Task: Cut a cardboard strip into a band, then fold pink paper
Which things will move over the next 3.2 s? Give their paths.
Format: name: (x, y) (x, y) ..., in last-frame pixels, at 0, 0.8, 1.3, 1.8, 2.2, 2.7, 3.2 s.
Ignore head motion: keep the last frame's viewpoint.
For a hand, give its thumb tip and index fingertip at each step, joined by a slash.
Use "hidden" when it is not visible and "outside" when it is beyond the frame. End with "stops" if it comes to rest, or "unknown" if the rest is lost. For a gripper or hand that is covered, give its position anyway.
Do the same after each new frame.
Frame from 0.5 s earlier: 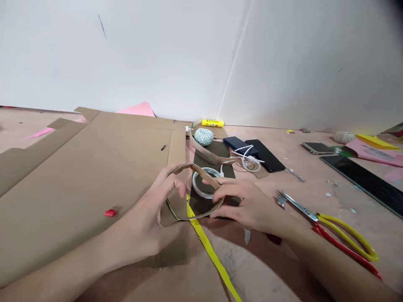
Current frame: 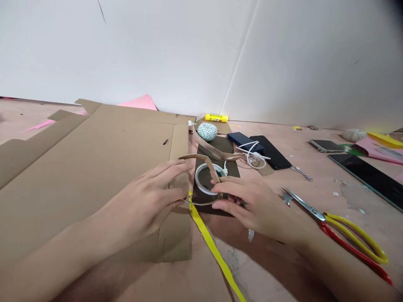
cardboard strip band: (195, 180) (191, 185) (192, 183) (195, 186) (193, 188) (197, 197) (197, 201)
left hand: (176, 196)/(194, 198) (186, 208)/(193, 218) (194, 214)/(192, 208) (189, 212)/(174, 222) (183, 211)/(171, 220) (181, 225)/(194, 229) (184, 224)/(185, 241)
right hand: (212, 203)/(210, 200) (209, 204)/(211, 208) (209, 201)/(218, 208) (210, 199)/(211, 197) (211, 205)/(220, 209) (214, 212)/(211, 201) (215, 214)/(212, 203)

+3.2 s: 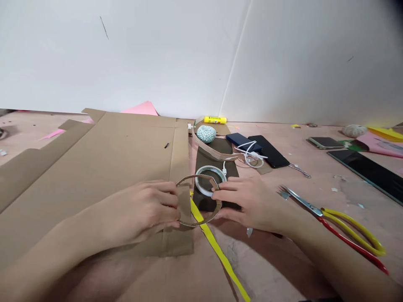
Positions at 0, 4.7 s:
cardboard strip band: (198, 200) (212, 207)
left hand: (185, 220)/(187, 237) outside/(59, 225)
right hand: (215, 213)/(212, 203) (194, 215)/(182, 215)

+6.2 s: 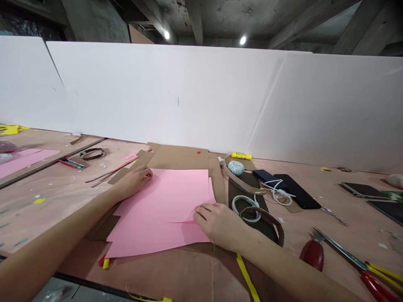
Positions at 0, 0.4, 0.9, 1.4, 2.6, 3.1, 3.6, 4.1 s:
pink paper sheet with a fold: (165, 211) (177, 212) (186, 217) (242, 228) (245, 198) (248, 196) (248, 198) (251, 199)
left hand: (154, 179)/(154, 174) (168, 215)/(174, 197) (186, 260)/(196, 256) (213, 272)/(216, 250) (244, 181)/(229, 167) (240, 184)/(234, 174) (237, 185)/(233, 173) (233, 184)/(235, 176)
right hand: (202, 220)/(197, 219) (215, 243)/(210, 245) (247, 273)/(241, 251) (274, 238)/(243, 223) (252, 195)/(246, 185) (256, 200)/(248, 192) (254, 202)/(248, 193) (251, 204)/(248, 196)

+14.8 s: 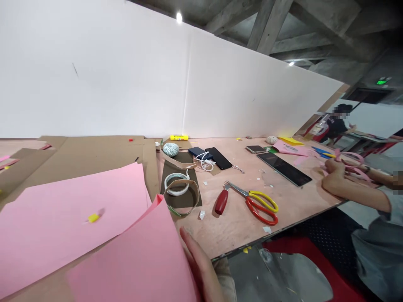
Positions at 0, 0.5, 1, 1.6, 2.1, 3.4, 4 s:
pink paper sheet with a fold: (139, 264) (149, 263) (154, 269) (155, 254) (147, 242) (155, 208) (156, 203)
right hand: (183, 248)/(176, 224) (217, 258)/(205, 212) (197, 241)/(186, 210) (175, 235)/(170, 188) (208, 176)/(202, 164) (178, 171)/(186, 158) (177, 175)/(179, 173)

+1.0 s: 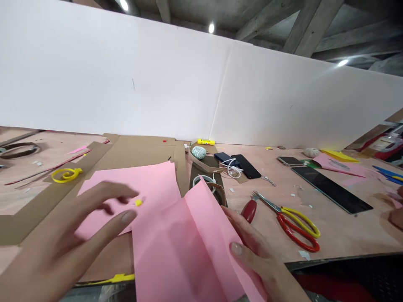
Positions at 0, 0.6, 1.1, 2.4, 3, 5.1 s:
pink paper sheet with a fold: (192, 252) (191, 240) (183, 227) (188, 200) (190, 196) (189, 194)
left hand: (134, 207)/(128, 196) (187, 184)/(187, 183) (182, 182)/(175, 182) (176, 174)/(170, 186) (176, 176)/(169, 187) (171, 173)/(161, 183)
right hand: (232, 237)/(218, 208) (209, 227)/(203, 185) (241, 180)/(232, 168) (210, 170)/(216, 160) (210, 174)/(209, 173) (211, 176)/(210, 179)

